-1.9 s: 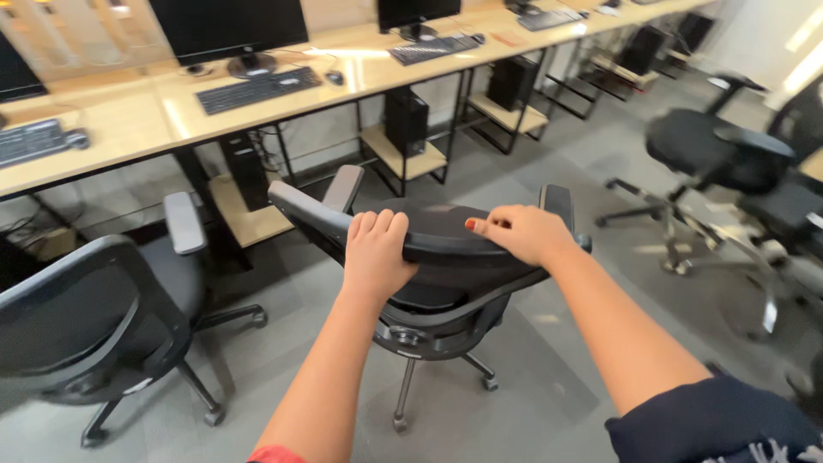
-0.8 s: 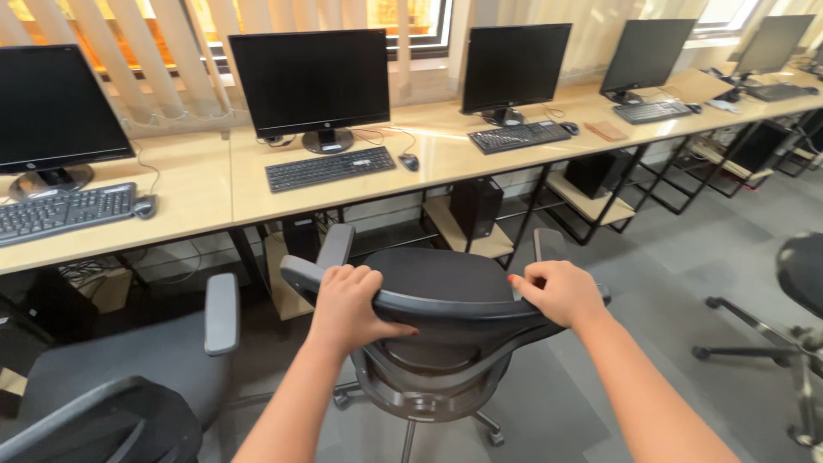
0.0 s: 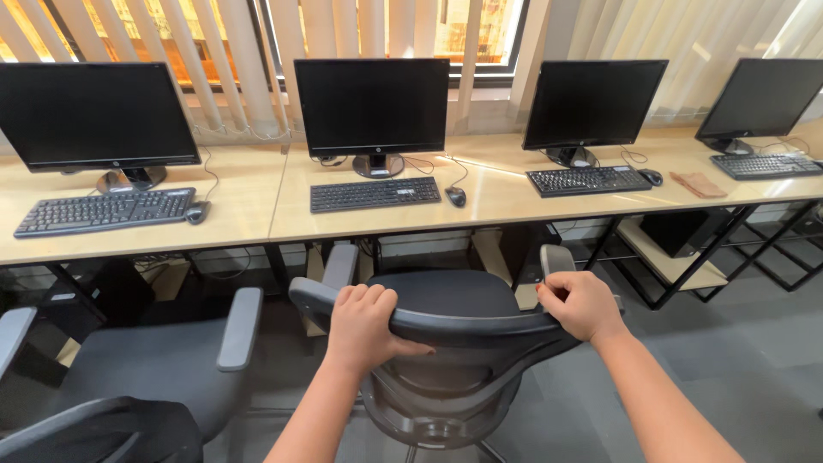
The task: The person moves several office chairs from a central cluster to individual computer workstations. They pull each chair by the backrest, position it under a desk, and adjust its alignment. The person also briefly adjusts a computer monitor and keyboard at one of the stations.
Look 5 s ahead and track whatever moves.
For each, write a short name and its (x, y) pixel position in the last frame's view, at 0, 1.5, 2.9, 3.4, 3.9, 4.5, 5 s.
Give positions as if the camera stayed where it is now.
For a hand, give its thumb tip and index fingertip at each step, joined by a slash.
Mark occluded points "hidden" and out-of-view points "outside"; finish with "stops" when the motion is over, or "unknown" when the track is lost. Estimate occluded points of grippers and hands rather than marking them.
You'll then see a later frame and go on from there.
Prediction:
black mesh-back office chair: (440, 350) (430, 352) (365, 361) (379, 351) (336, 339) stops
black keyboard with white sticker: (374, 194) (374, 194) (374, 194) (374, 194) (374, 194) (374, 194) (312, 160)
left hand: (428, 351)/(387, 315) (366, 310)/(328, 334) (168, 378)/(135, 369) unknown
right hand: (540, 290)/(551, 304) (541, 290)/(549, 301) (484, 323)/(480, 343) (465, 352)/(461, 359) (442, 304)/(433, 302) (368, 243)/(362, 241) (357, 227)/(334, 200)

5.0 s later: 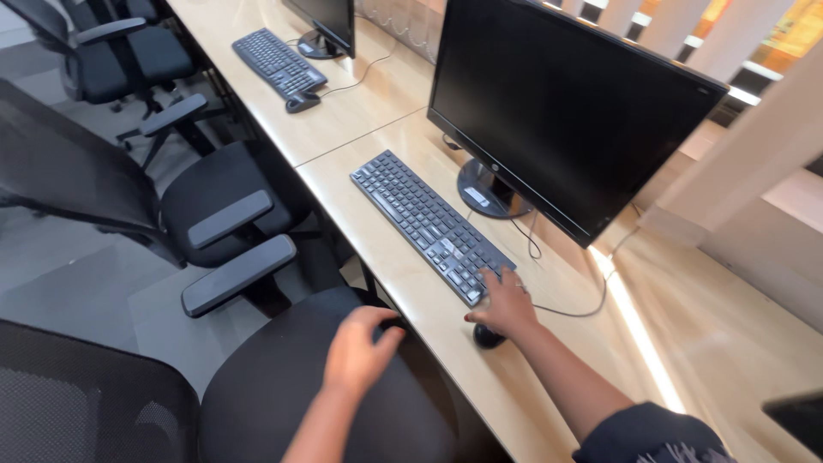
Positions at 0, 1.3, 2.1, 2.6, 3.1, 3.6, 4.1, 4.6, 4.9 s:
black keyboard with white sticker: (432, 226) (432, 277) (447, 300) (445, 306) (457, 315) (455, 304) stops
black computer monitor: (559, 113) (559, 113) (585, 154) (606, 163) (603, 160) (611, 132) (675, 292) stops
left hand: (397, 330)/(391, 314) (446, 369)/(437, 348) (474, 417)/(456, 374) (488, 423)/(449, 359) (490, 426)/(449, 358) (450, 406)/(416, 355) (450, 402)/(414, 337) (268, 443)/(228, 366) (175, 425)/(144, 388)
right hand: (467, 324)/(484, 269) (469, 351)/(506, 307) (610, 261)/(621, 250) (634, 281)/(643, 268) (634, 274)/(642, 257) (627, 250)/(659, 238) (450, 416)/(454, 390) outside/(405, 426) outside/(395, 423)

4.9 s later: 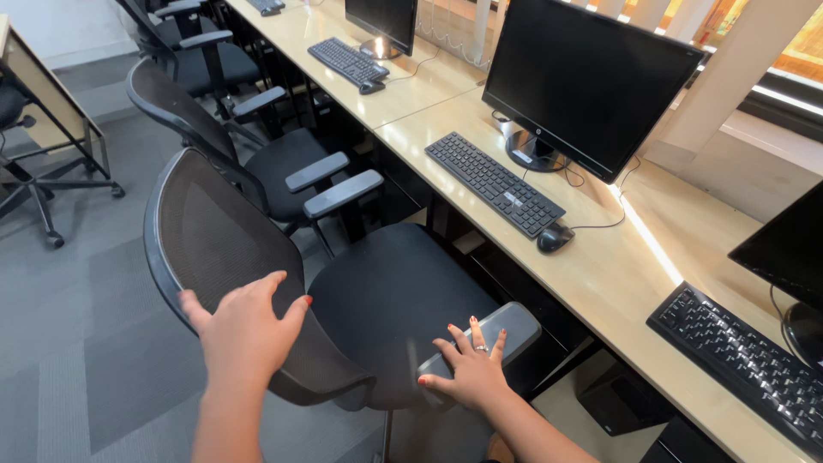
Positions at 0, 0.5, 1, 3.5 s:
left hand: (304, 294)/(278, 275) (259, 297)/(226, 272) (240, 289)/(219, 266) unknown
right hand: (420, 383)/(438, 344) (410, 375)/(430, 341) (409, 369)/(421, 325) unknown

